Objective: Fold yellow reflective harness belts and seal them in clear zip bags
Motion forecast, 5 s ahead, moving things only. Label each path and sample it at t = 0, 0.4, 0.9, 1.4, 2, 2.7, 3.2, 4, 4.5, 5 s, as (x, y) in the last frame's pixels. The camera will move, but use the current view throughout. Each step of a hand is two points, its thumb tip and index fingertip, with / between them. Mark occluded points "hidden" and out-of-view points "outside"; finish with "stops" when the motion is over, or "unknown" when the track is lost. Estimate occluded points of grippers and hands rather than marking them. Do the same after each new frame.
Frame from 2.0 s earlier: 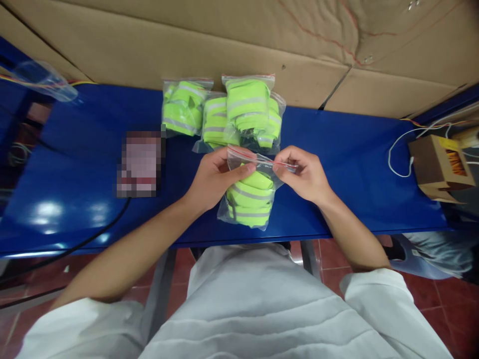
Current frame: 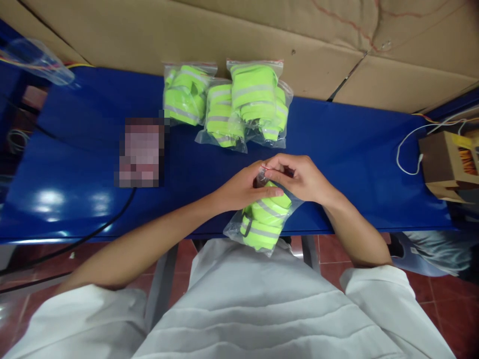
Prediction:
yellow reflective harness belt: (265, 219) (265, 219) (265, 189) (273, 164) (194, 69) (202, 74) stops
clear zip bag: (263, 212) (263, 213) (266, 183) (274, 158) (192, 64) (204, 71) stops
left hand: (287, 192)/(279, 178) (289, 193)/(286, 179) (277, 181)/(273, 156) (274, 176)/(261, 140) (176, 54)/(180, 55) (204, 95)/(178, 49) (278, 195)/(294, 173) (276, 195)/(289, 173) (275, 190)/(288, 171) (253, 140)/(254, 138)
right hand: (264, 174)/(268, 177) (260, 173)/(264, 174) (290, 142)/(284, 141) (301, 132)/(297, 138) (303, 123)/(288, 140) (275, 152)/(276, 132) (257, 180)/(247, 172) (254, 184)/(242, 161) (255, 179)/(242, 167) (259, 117)/(263, 90)

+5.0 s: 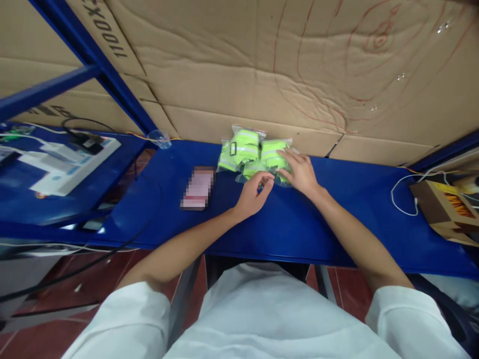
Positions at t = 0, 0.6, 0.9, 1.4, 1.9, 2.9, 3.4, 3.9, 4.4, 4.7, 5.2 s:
yellow reflective harness belt: (274, 154) (292, 177) (288, 182) (294, 181) (291, 181) (290, 181) (283, 184) (291, 181) (284, 186) (287, 186) (282, 191)
clear zip bag: (275, 152) (293, 177) (289, 181) (293, 182) (290, 183) (290, 183) (282, 184) (294, 180) (292, 184) (301, 182) (333, 174)
left hand: (274, 181)/(274, 180) (274, 179)/(273, 181) (277, 184)/(274, 189) (279, 186)/(276, 191) (284, 193)/(277, 193) (285, 199)/(279, 197) (267, 180)/(262, 185) (278, 190)/(271, 186) (279, 198)/(276, 179) (284, 197)/(277, 185) (278, 189)/(271, 182)
right hand: (277, 167)/(280, 153) (309, 168)/(304, 177) (308, 173)/(312, 163) (277, 196)/(281, 194) (283, 194)/(282, 196) (281, 193)/(283, 199) (309, 175)/(302, 179) (311, 168)/(310, 173) (307, 171)/(304, 178) (318, 169)/(312, 172) unknown

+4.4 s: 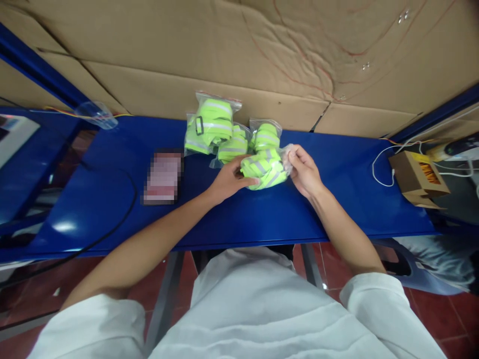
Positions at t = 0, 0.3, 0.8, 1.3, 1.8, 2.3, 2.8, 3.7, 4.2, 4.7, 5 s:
yellow reflective harness belt: (264, 169) (268, 167) (263, 174) (253, 187) (248, 202) stops
clear zip bag: (272, 166) (282, 163) (316, 151) (342, 141) stops
yellow reflective harness belt: (266, 138) (266, 138) (266, 138) (265, 142) (278, 150) (275, 167) (279, 173) (274, 167) (275, 152) (279, 164) (279, 164)
clear zip bag: (266, 135) (266, 135) (266, 135) (265, 141) (274, 151) (269, 165) (272, 171) (279, 166) (327, 138) (369, 135) (368, 132)
left hand: (260, 181)/(256, 160) (265, 180)/(258, 167) (258, 172)/(251, 163) (237, 182)/(233, 158) (273, 169)/(267, 177) (267, 171)/(264, 177) (268, 175)/(263, 180) (265, 177)/(259, 158) (252, 155)/(238, 159) (232, 136)/(226, 135) (226, 127)/(203, 101)
right hand: (289, 149)/(287, 158) (302, 145)/(295, 149) unknown

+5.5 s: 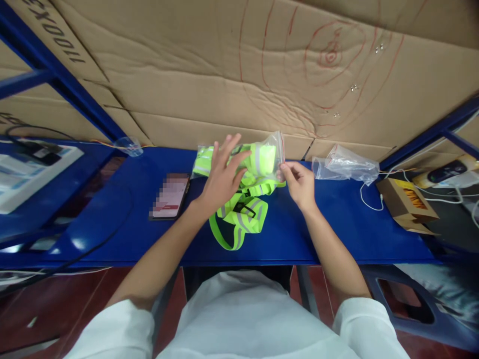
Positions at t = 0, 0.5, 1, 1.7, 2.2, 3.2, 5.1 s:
yellow reflective harness belt: (258, 160) (258, 175) (256, 176) (248, 180) (247, 190) (256, 170) (255, 170)
clear zip bag: (262, 158) (259, 175) (257, 176) (247, 180) (244, 188) (248, 157) (359, 155)
left hand: (245, 170)/(252, 156) (265, 193)/(259, 191) (261, 192)/(259, 195) (232, 167)/(232, 168) (229, 164)/(226, 165) (256, 180)/(246, 167) (238, 180)/(231, 162)
right hand: (281, 166)/(277, 171) (255, 197)/(265, 199) (262, 190)/(264, 202) (266, 187)/(266, 195) (262, 186)/(262, 185) (249, 143)/(252, 130) (371, 153)/(363, 149)

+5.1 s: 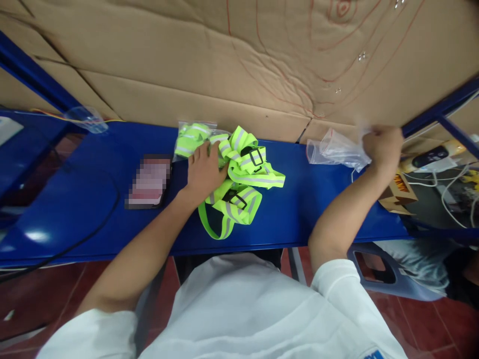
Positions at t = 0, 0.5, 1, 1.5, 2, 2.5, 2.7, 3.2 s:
clear zip bag: (359, 138) (350, 140) (329, 158) (326, 154) stops
yellow reflective harness belt: (219, 147) (219, 147) (219, 147) (217, 146) (235, 145) (237, 163) (238, 164) (239, 146)
clear zip bag: (219, 143) (219, 143) (219, 143) (217, 139) (236, 136) (236, 155) (239, 157) (241, 144)
left hand: (228, 163)/(219, 143) (230, 164)/(220, 143) (229, 164)/(221, 144) (212, 143)/(214, 131) (211, 149)/(219, 146) (238, 154)/(231, 169) (240, 158)/(234, 171) (249, 173)/(224, 129)
right hand: (369, 137)/(361, 132) (392, 139)/(405, 119) (315, 151)/(321, 145) (310, 110)/(307, 107) (252, 118)/(250, 123) (235, 168)/(245, 164) (239, 169)/(247, 167) (260, 137)/(265, 137)

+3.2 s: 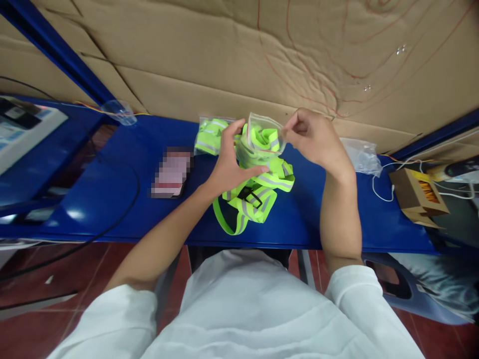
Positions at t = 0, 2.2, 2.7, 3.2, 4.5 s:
yellow reflective harness belt: (260, 143) (342, 113) (292, 181) stops
clear zip bag: (260, 141) (225, 106) (170, 110) (263, 105) (347, 155)
left hand: (267, 171)/(246, 124) (234, 133)/(219, 117) (208, 142)/(218, 119) (257, 173)/(244, 125) (228, 145)/(209, 128)
right hand: (281, 135)/(287, 135) (361, 76)/(356, 94) (273, 133)/(288, 142) (296, 135)/(287, 113) (360, 133)/(352, 128)

